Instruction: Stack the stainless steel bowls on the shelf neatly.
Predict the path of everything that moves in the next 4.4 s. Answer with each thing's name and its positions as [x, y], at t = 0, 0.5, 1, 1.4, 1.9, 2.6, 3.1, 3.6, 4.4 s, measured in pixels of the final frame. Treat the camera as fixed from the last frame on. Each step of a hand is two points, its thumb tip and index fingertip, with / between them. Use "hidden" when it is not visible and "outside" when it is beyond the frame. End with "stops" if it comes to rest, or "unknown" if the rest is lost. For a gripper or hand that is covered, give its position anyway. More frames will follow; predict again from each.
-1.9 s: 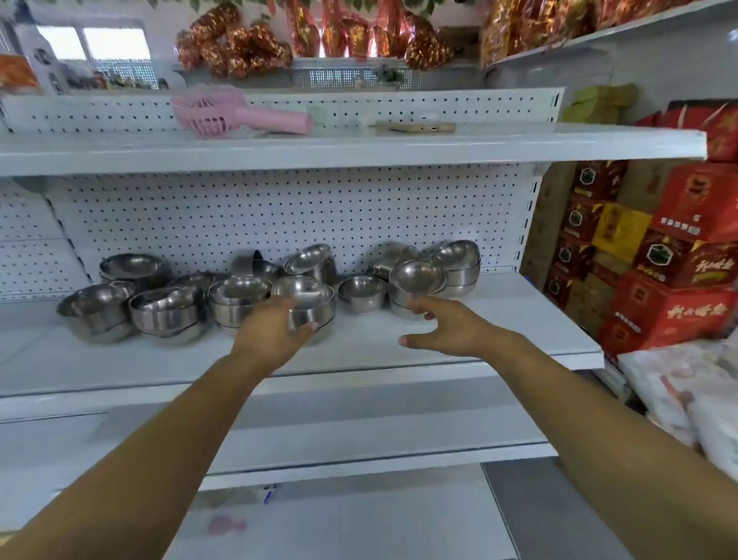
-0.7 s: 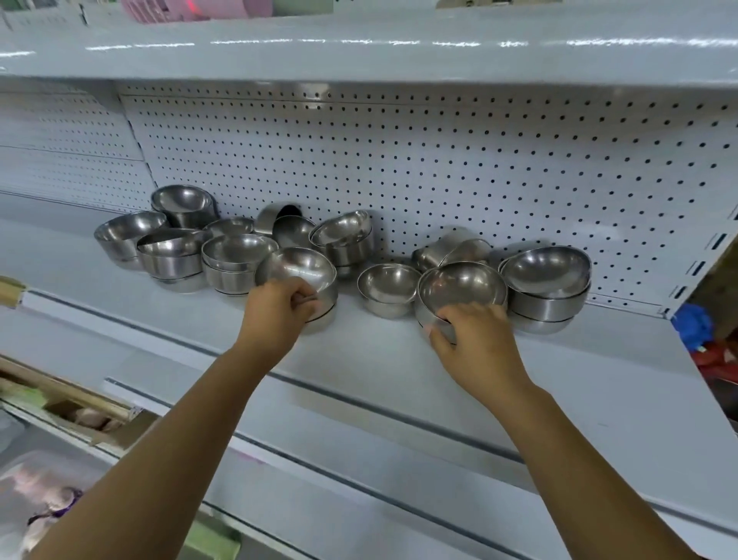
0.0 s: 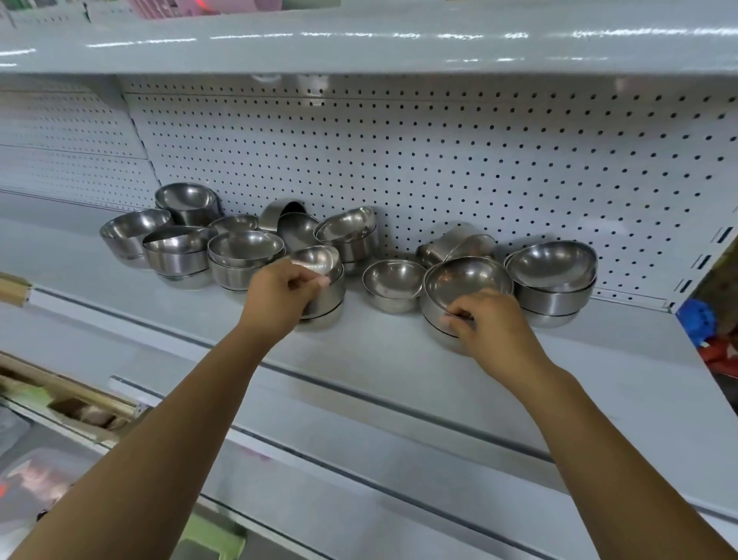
small stainless steel bowl: [314, 262] [355, 258] [391, 330] [393, 343] [390, 341] [373, 352] [367, 371] [370, 371] [395, 372]
small stainless steel bowl: [467, 281] [467, 281] [467, 281] [467, 281] [469, 283] [399, 307] [377, 333] [379, 335] [397, 337]
left hand: [325, 280]/[321, 281] [348, 276]/[353, 274] [390, 357]/[387, 354] [397, 383]/[392, 367] [404, 381]/[349, 303] [374, 380]/[355, 306] [363, 371]/[362, 313] [383, 386]/[363, 311] [408, 384]/[375, 316]
right hand: [444, 318]/[449, 325] [456, 316]/[458, 316] [488, 295]/[507, 271] [493, 270]/[520, 294] [507, 266]/[520, 296] [447, 310]/[435, 332] [422, 334]/[416, 352] [508, 307]/[509, 322] [588, 283]/[577, 291]

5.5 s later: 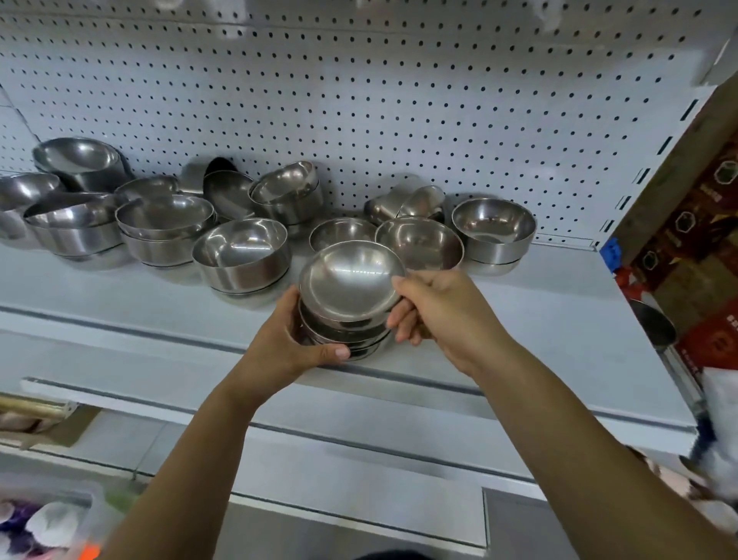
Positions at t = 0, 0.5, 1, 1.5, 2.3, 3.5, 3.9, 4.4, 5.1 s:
small stainless steel bowl: [348, 344] [339, 350] [333, 349] [327, 337] [309, 310] [314, 314] [329, 333] [376, 356] [386, 356]
small stainless steel bowl: [347, 330] [341, 337] [336, 336] [331, 327] [313, 300] [318, 305] [333, 325] [382, 346] [393, 348]
small stainless steel bowl: [351, 283] [346, 298] [343, 298] [338, 293] [320, 269] [321, 291] [336, 312] [384, 335] [397, 337]
small stainless steel bowl: [284, 182] [284, 182] [284, 182] [284, 182] [302, 178] [332, 249] [359, 274] [415, 298] [429, 302]
left hand: [350, 358]/[327, 285] [332, 356]/[329, 285] [288, 333]/[289, 305] [221, 303]/[209, 296] [295, 195]/[293, 188] [282, 271]/[293, 267] [301, 294]/[313, 290] [347, 257]/[351, 234] [354, 261]/[340, 257]
right hand: [397, 282]/[390, 303] [394, 298]/[386, 324] [354, 316]/[407, 292] [289, 341]/[390, 281] [280, 314]/[365, 253] [283, 319]/[365, 257] [303, 336]/[382, 272] [349, 360]/[445, 301] [362, 359]/[463, 307]

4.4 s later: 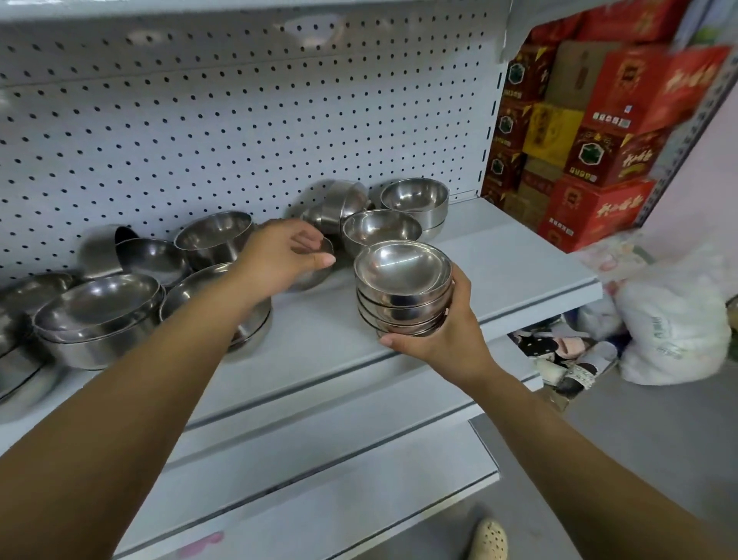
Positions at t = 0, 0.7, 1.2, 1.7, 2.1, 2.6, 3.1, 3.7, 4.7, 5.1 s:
small stainless steel bowl: [401, 330] [409, 326] [411, 328] [415, 333] [413, 333] [417, 336] [417, 336] [415, 335] [457, 330] [599, 304]
small stainless steel bowl: [402, 320] [411, 316] [413, 318] [416, 323] [414, 323] [416, 326] [417, 326] [415, 325] [456, 319] [599, 293]
small stainless steel bowl: [402, 308] [413, 305] [414, 306] [416, 310] [416, 309] [418, 311] [418, 310] [418, 310] [458, 303] [606, 277]
small stainless steel bowl: [402, 272] [415, 270] [415, 269] [418, 282] [417, 294] [417, 296] [417, 296] [418, 296] [457, 288] [603, 264]
small stainless steel bowl: [314, 263] [313, 257] [313, 235] [411, 234] [421, 254] [417, 255] [416, 255] [418, 254] [459, 244] [618, 216]
left hand: [332, 263]/[323, 243] [326, 270]/[313, 271] [319, 226]/[308, 237] [404, 267]/[394, 267] [406, 283]/[399, 281] [409, 299]/[382, 243] [403, 299]/[377, 244] [405, 294]/[377, 242] [449, 279]/[420, 233] [606, 248]/[582, 206]
right hand: [384, 343]/[434, 260] [393, 338]/[449, 258] [393, 340]/[446, 260] [398, 341]/[445, 263] [403, 340]/[444, 266] [403, 346]/[439, 270] [404, 346]/[442, 268] [403, 345]/[454, 268] [438, 337]/[486, 266] [576, 311]/[632, 246]

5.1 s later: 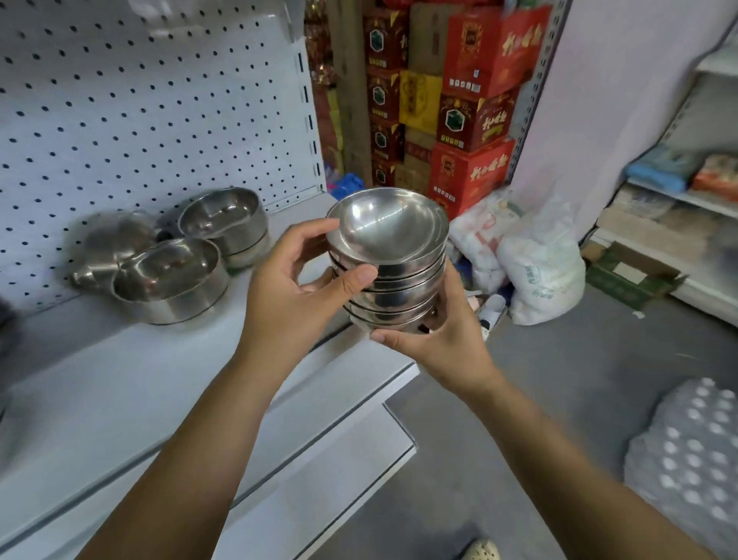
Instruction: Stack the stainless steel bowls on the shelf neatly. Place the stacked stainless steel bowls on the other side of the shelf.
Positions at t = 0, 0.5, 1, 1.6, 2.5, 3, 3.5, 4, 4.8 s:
small stainless steel bowl: [391, 326] [624, 268] [734, 217] outside outside outside outside outside outside
small stainless steel bowl: [390, 314] [629, 257] outside outside outside outside outside outside outside
small stainless steel bowl: [390, 298] [638, 242] outside outside outside outside outside outside outside
small stainless steel bowl: [390, 281] [646, 224] outside outside outside outside outside outside outside
small stainless steel bowl: [387, 230] [658, 180] outside outside outside outside outside outside outside
left hand: [368, 275]/[343, 227] [636, 208]/[604, 173] outside/[722, 129] outside outside outside outside outside outside/[734, 50]
right hand: [375, 334]/[428, 249] [598, 278]/[661, 213] [705, 227]/outside outside outside outside outside outside outside

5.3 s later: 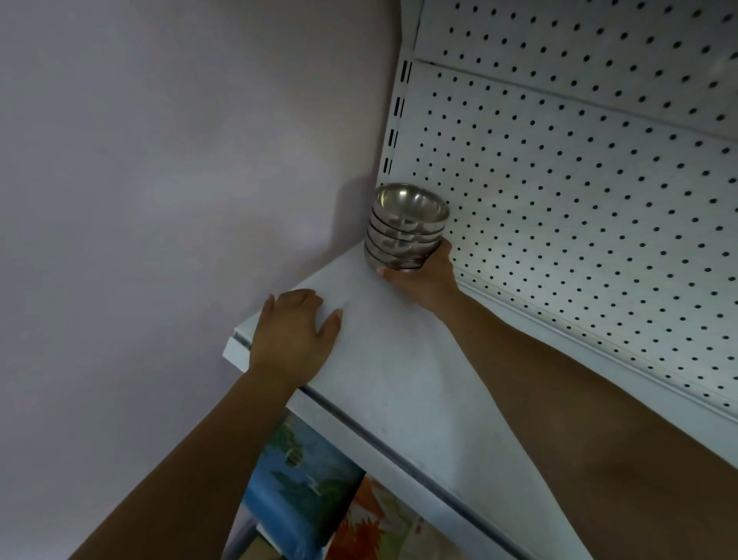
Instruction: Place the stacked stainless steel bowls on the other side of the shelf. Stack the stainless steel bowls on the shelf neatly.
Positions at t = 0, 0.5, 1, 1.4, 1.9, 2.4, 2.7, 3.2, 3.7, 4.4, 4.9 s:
left hand: [337, 311]/[317, 301] [334, 308]/[318, 305] [339, 311]/[316, 303] [331, 388]/[336, 360] outside unknown
right hand: [374, 266]/[427, 241] [375, 263]/[433, 238] [398, 306]/[444, 283] [394, 484]/[449, 447] outside outside unknown

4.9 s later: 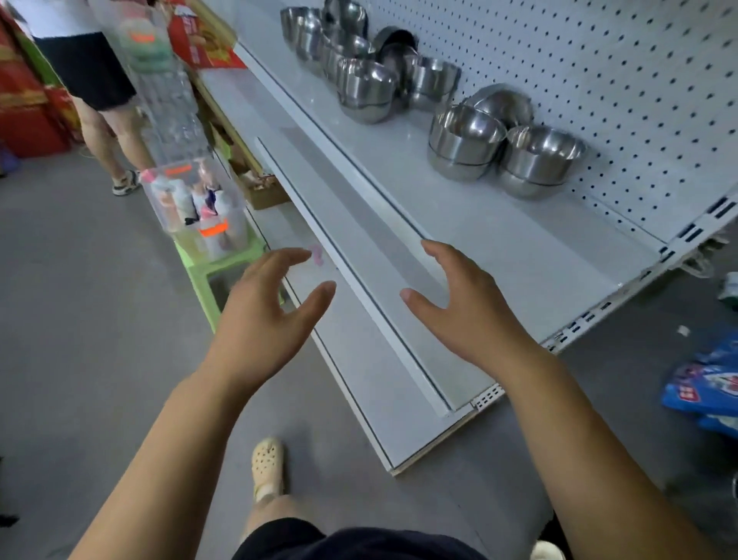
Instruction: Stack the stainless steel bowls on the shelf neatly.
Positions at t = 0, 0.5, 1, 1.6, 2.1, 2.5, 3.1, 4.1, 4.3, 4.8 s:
deep stainless steel bowl: [467, 135] [467, 135] [467, 135] [467, 135] [464, 118] [467, 183] [477, 198] [456, 221] stops
deep stainless steel bowl: [542, 154] [542, 154] [542, 154] [542, 154] [558, 149] [590, 148] [573, 137] [487, 179] [490, 182] [492, 185]
left hand: [329, 283]/[315, 255] [323, 151]/[327, 126] [417, 150]/[424, 116] [448, 144]/[448, 115] [443, 139]/[431, 115] [436, 175]/[442, 156] [438, 205]/[460, 160] [440, 200]/[462, 165] [442, 190]/[461, 164] [445, 183]/[462, 164]
right hand: [408, 289]/[424, 239] [391, 191]/[428, 165] [466, 190]/[511, 176] [521, 164]/[549, 153] [536, 164]/[553, 162] [571, 173]/[591, 168] [565, 153]/[585, 162] [489, 187]/[520, 177] [494, 194]/[535, 176] [444, 201]/[540, 173]

